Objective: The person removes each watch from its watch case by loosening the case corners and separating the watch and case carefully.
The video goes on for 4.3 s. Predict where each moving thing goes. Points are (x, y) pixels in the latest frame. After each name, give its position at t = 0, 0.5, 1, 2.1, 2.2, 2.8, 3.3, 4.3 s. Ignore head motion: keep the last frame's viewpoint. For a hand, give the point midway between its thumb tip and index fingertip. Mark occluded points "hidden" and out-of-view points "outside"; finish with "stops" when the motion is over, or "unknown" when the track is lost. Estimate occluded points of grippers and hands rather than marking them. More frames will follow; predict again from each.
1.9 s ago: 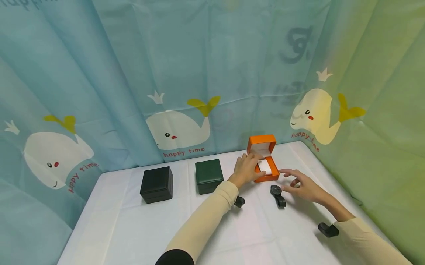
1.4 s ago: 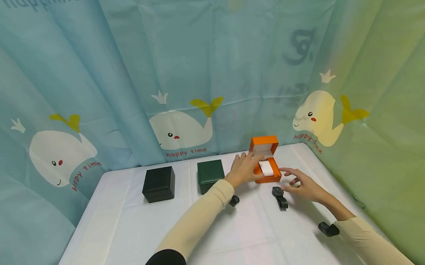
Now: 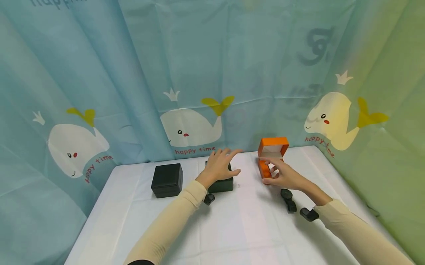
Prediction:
left hand: (242, 161) (226, 160) (216, 163) (210, 172) (210, 173) (209, 176) stops
right hand: (261, 171) (245, 168) (236, 169) (226, 172) stops

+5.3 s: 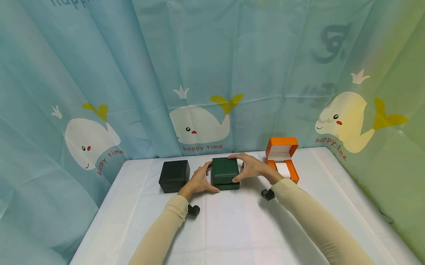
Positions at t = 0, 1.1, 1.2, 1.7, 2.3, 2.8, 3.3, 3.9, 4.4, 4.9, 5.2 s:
right hand: (230, 169) (229, 161) (230, 160) (232, 148) (232, 146) (232, 147) (238, 150) (237, 165) (234, 170) stops

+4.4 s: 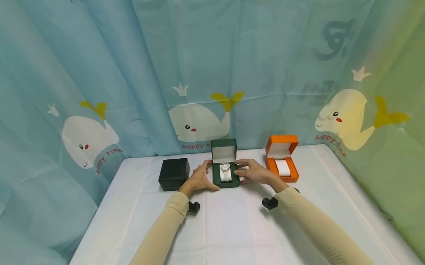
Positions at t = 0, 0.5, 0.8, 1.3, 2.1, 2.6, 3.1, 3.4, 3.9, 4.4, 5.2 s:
left hand: (217, 175) (217, 176) (217, 175) (216, 173) (219, 169) (224, 170) (224, 171) (225, 171) (225, 171) (225, 165) (224, 165)

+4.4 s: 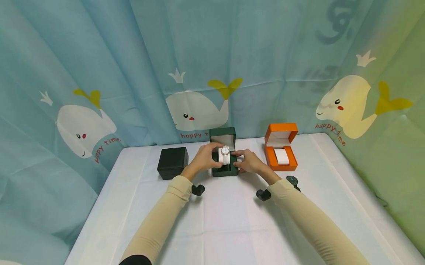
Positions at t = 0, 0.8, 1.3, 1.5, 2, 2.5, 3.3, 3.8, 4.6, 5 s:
right hand: (232, 159) (232, 159) (232, 159) (232, 159) (232, 159) (232, 158) (231, 153) (228, 154) (224, 157) (223, 156)

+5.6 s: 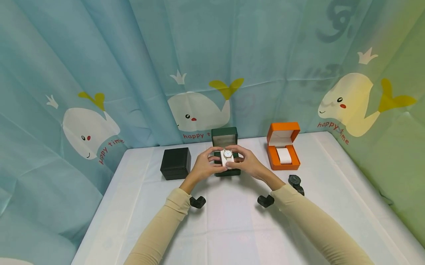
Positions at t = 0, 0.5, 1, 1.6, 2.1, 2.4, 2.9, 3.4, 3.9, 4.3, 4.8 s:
white wristwatch: (228, 155) (229, 155) (229, 156) (230, 156) (231, 157) (232, 157) (237, 157) (238, 159) (237, 159) (237, 162) (235, 168)
white watch cushion: (227, 158) (227, 159) (227, 160) (228, 160) (228, 160) (228, 162) (221, 160) (219, 160) (219, 156) stops
left hand: (225, 159) (225, 159) (226, 160) (225, 161) (225, 161) (225, 162) (218, 161) (217, 160) (216, 158) stops
right hand: (225, 157) (227, 157) (227, 159) (228, 160) (228, 160) (229, 160) (235, 155) (235, 159) (236, 159) (235, 162) (232, 169)

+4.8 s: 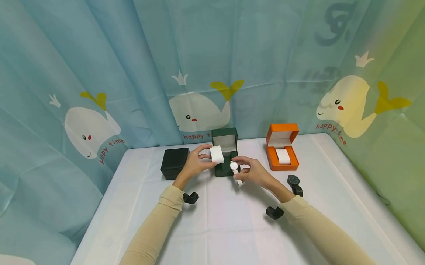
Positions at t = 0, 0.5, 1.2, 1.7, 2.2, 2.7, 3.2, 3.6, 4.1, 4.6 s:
white wristwatch: (234, 168) (232, 175) (231, 184) (228, 189) stops
right hand: (232, 169) (230, 176) (229, 185) (225, 190) (225, 192) (227, 192) (227, 191) (228, 191) (229, 192) (229, 188)

